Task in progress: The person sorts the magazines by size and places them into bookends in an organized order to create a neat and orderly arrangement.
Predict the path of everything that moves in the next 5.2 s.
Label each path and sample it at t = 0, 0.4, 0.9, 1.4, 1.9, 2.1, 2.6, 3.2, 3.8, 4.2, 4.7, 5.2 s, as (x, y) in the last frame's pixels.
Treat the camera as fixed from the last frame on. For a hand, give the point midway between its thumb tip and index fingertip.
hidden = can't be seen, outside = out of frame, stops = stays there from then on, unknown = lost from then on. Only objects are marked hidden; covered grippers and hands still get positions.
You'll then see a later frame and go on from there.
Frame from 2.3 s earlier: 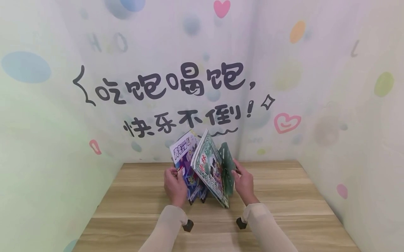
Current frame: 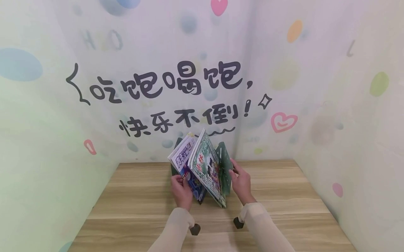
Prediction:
left hand: (183, 176) (182, 175) (188, 178) (190, 178) (191, 178) (190, 177) (189, 176) (189, 177) (185, 179) (196, 181) (202, 180) (205, 178)

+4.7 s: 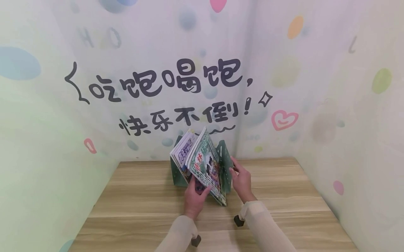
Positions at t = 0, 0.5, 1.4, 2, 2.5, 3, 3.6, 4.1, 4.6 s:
left hand: (202, 179) (205, 177) (205, 176) (198, 175) (188, 175) (174, 172) (170, 166) (172, 162) (174, 160)

